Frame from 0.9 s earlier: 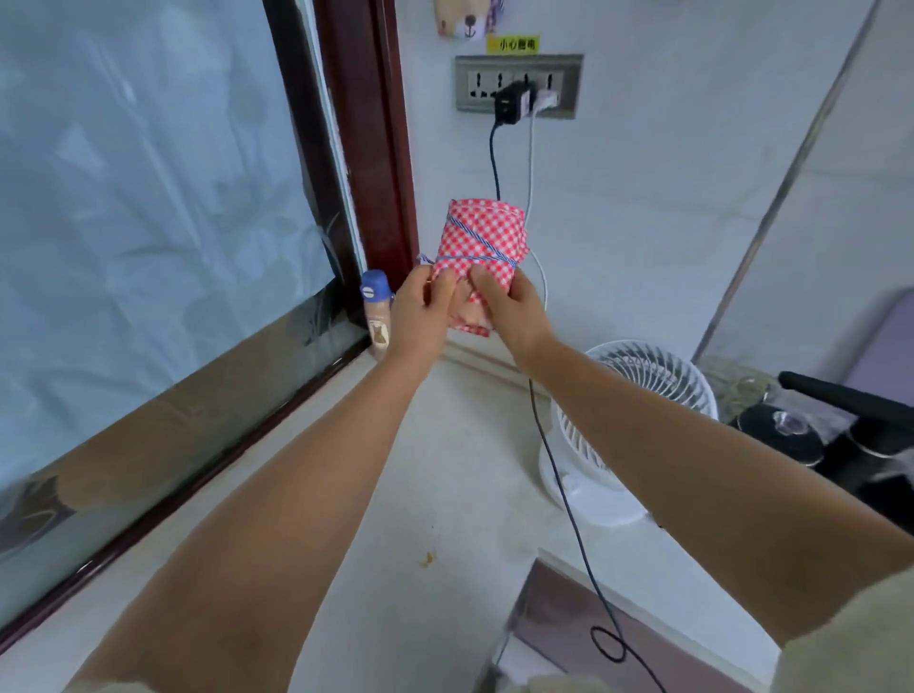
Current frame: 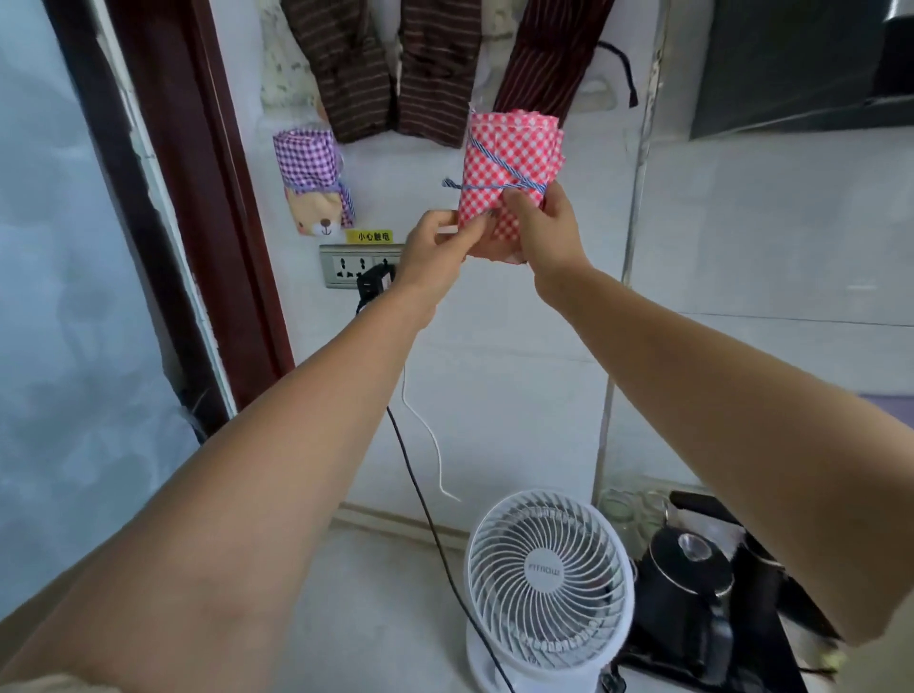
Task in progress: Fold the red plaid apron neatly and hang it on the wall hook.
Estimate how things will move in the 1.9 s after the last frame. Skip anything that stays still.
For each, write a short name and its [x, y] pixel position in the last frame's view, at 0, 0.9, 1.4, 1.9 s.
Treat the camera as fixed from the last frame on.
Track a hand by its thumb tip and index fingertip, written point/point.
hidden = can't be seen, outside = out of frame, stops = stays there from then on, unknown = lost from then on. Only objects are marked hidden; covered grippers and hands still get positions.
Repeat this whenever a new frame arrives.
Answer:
folded red plaid apron: [510, 181] [512, 161] [508, 186] [506, 199]
left hand: [484, 215]/[471, 222] [494, 161]/[479, 161] [491, 191]/[483, 197] [495, 213]/[479, 211]
right hand: [513, 194]/[515, 179] [512, 164]/[514, 163] [510, 193]/[514, 191] [506, 220]/[522, 214]

